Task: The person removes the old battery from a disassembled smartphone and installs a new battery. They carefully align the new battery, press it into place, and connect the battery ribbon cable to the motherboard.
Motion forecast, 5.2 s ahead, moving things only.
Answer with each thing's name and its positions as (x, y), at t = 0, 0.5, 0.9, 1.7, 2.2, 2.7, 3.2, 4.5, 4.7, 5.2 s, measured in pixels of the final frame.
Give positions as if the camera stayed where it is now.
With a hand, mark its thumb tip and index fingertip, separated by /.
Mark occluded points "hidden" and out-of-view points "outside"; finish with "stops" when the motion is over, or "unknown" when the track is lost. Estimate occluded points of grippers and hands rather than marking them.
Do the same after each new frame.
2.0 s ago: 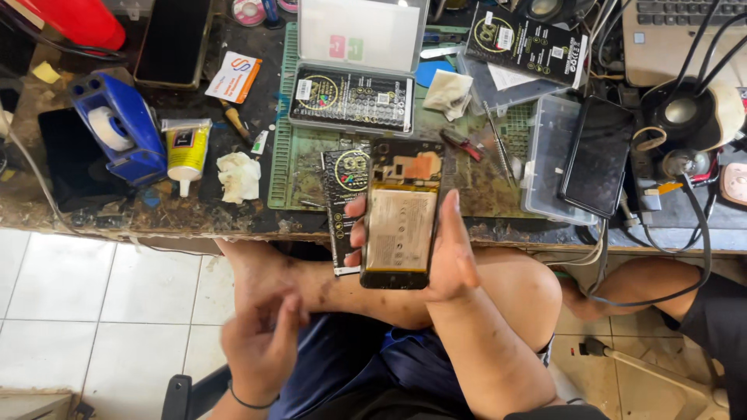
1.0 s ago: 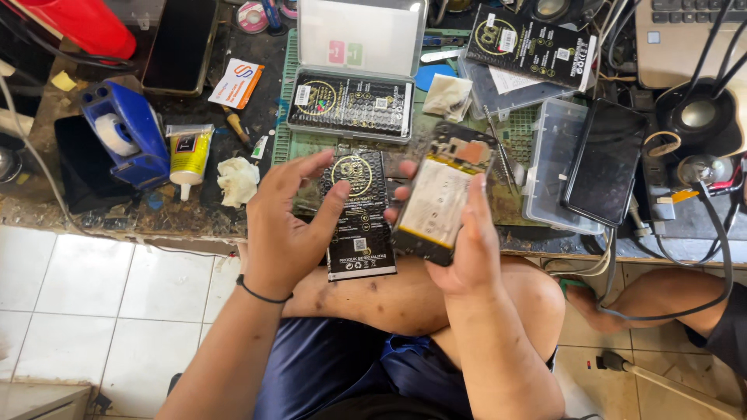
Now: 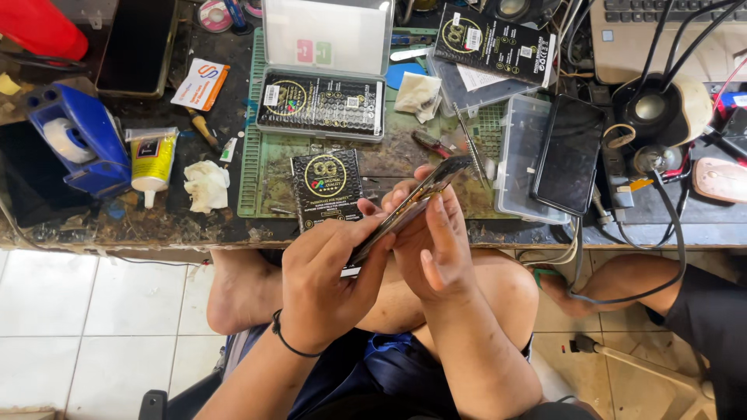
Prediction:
opened smartphone with exposed battery: (409, 210) (412, 220) (413, 261) (415, 267) (416, 269) (417, 274) stops
left hand: (385, 241)/(385, 225) (365, 252)/(360, 245) (366, 280)/(366, 275) (367, 283)/(364, 279) (367, 288)/(366, 279) (368, 291)/(364, 284) stops
right hand: (436, 208)/(421, 182) (416, 236)/(419, 224) (395, 275)/(430, 266) (363, 317)/(427, 276) (366, 320)/(426, 277) (367, 322)/(424, 284) (365, 316)/(424, 285) (367, 324)/(426, 291) stops

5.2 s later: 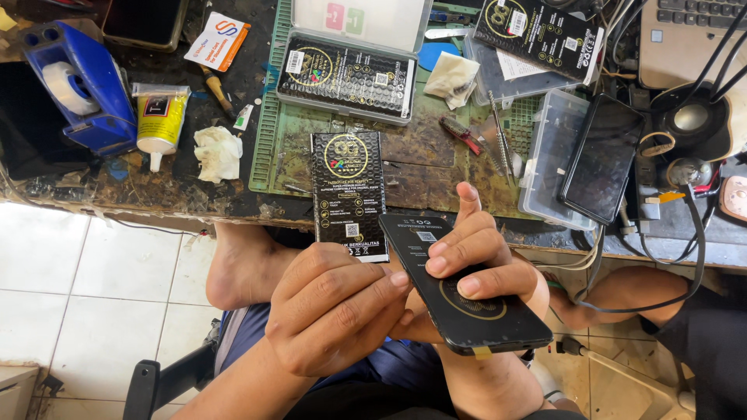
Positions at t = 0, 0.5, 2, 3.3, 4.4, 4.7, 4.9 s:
opened smartphone with exposed battery: (463, 281) (464, 310) (459, 324) (411, 179) (431, 176) (409, 178) (406, 176)
black printed bubble sleeve: (349, 196) (349, 196) (349, 196) (349, 196) (221, 52) (227, 8) (244, 48)
left hand: (406, 289)/(405, 285) (402, 325)/(401, 306) (398, 343)/(398, 323) (382, 278)/(381, 271) (207, 124)/(234, 101) (270, 94)/(271, 54) (327, 96)/(327, 56)
right hand: (401, 324)/(471, 297) (464, 309)/(472, 326) (400, 343)/(476, 346) (453, 201)/(378, 185) (485, 189)/(415, 164) (466, 190)/(399, 167) (465, 188)/(394, 171)

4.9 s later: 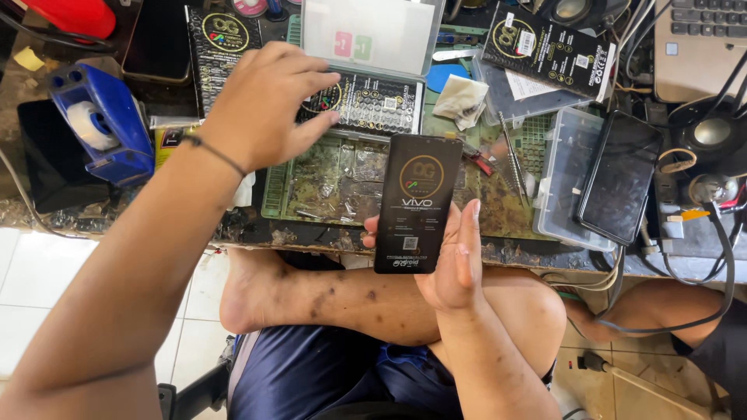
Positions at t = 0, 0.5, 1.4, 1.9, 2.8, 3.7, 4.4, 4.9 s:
opened smartphone with exposed battery: (417, 204) (419, 200) (437, 194) (443, 192) (451, 193) (397, 220) (416, 209) (400, 223)
black printed sleeve with barcode sticker: (360, 103) (364, 108) (324, 12) (252, 20) (232, 51) stops
left hand: (337, 125)/(336, 85) (348, 137)/(346, 91) (297, 10)/(300, 22) (252, 64)/(234, 54) (345, 78)/(336, 81) (380, 204)/(362, 217) (426, 204)/(404, 220) (332, 198)/(344, 192)
right hand: (476, 216)/(404, 199) (478, 206)/(404, 195) (491, 205)/(424, 189) (495, 204)/(433, 181) (500, 206)/(439, 182) (403, 257)/(396, 215) (380, 307)/(425, 203) (439, 225)/(359, 205)

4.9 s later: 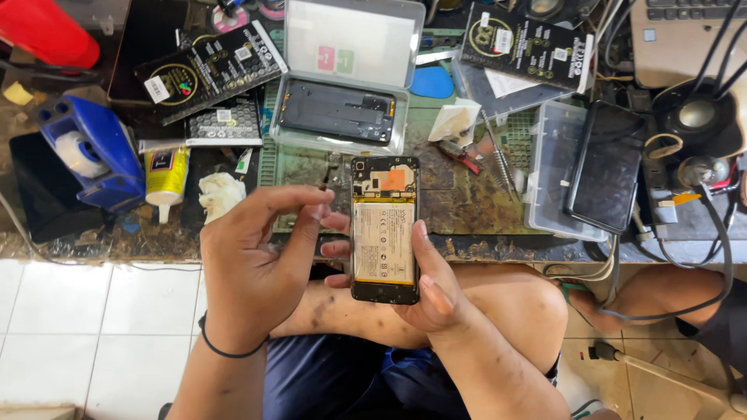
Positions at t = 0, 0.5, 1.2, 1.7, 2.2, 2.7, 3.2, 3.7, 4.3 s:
opened smartphone with exposed battery: (385, 230) (372, 241) (359, 254) (366, 252) (364, 248) (359, 250) (356, 256) stops
small silver metal bracket: hidden hidden hidden (301, 201) (318, 203) (308, 205) (331, 216) (355, 228) (355, 229)
left hand: (313, 211)/(323, 204) (325, 240)/(327, 203) (359, 230)/(346, 198) (303, 226)/(310, 193) (293, 214)/(307, 205) (290, 224)/(297, 207) (321, 239)/(323, 229) (338, 240)/(343, 228) (335, 244)/(339, 229)
right hand: (423, 229)/(345, 215) (403, 283)/(379, 229) (372, 309)/(371, 237) (381, 279)/(361, 233) (380, 246)/(349, 231) (375, 252)/(350, 231) (371, 278)/(357, 231) (367, 286)/(358, 229) (368, 289)/(359, 231)

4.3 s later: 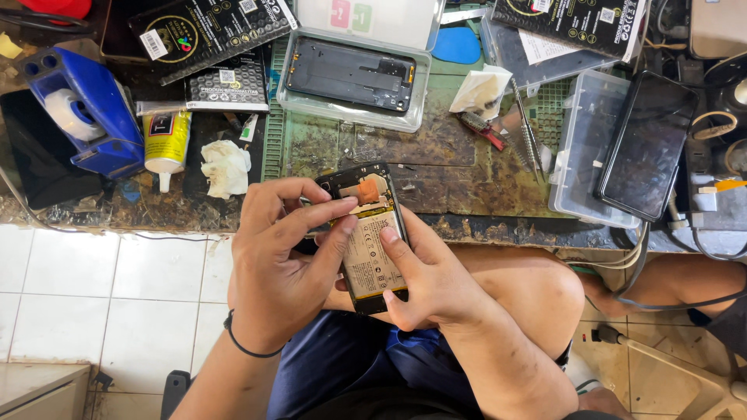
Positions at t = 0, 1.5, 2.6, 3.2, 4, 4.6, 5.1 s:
opened smartphone with exposed battery: (368, 239) (378, 249) (373, 248) (374, 243) (374, 246) (371, 255) (366, 249)
small silver metal bracket: (370, 207) (368, 230) (383, 214) (387, 209) (371, 219) (377, 228) (361, 242)
left hand: (347, 222)/(352, 206) (335, 250)/(336, 243) (357, 233)/(370, 219) (357, 238)/(370, 212) (324, 214)/(329, 190) (342, 232)/(331, 175) (381, 238)/(374, 191)
right hand: (381, 271)/(371, 208) (412, 333)/(409, 259) (390, 317)/(389, 238) (393, 307)/(394, 237) (406, 313)/(400, 246) (407, 331)/(397, 261) (386, 345)/(391, 267)

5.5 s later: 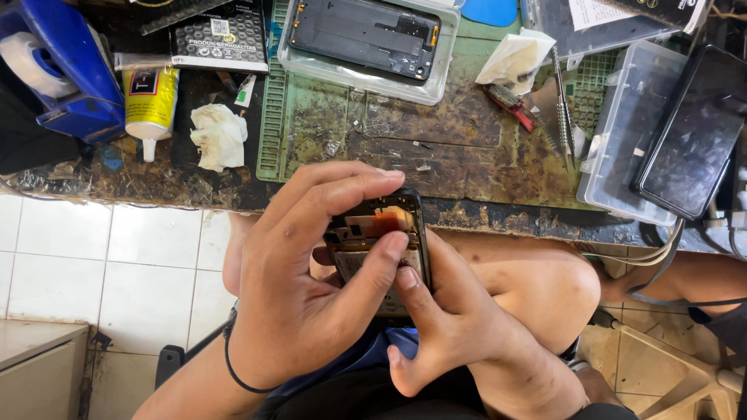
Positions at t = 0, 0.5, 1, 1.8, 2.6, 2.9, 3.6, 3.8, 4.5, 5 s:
opened smartphone with exposed battery: (378, 251) (386, 246) (391, 236) (389, 236) (380, 236) (379, 246) stops
small silver metal bracket: (360, 241) (398, 221) (397, 212) (405, 213) (403, 221) (406, 241) (402, 237) (401, 239) stops
left hand: (394, 238)/(395, 187) (368, 231)/(373, 213) (374, 229)/(377, 227) (377, 225)/(374, 224) (369, 248)/(381, 245) (366, 279)/(392, 266) (363, 266)/(386, 257) stops
right hand: (392, 352)/(406, 278) (402, 338)/(416, 264) (399, 318)/(416, 253) (391, 301)/(395, 219) (390, 313)/(403, 240) (400, 333)/(411, 263) (393, 343)/(406, 269) (391, 344)/(400, 260) (394, 344)/(405, 267) (388, 345)/(402, 261)

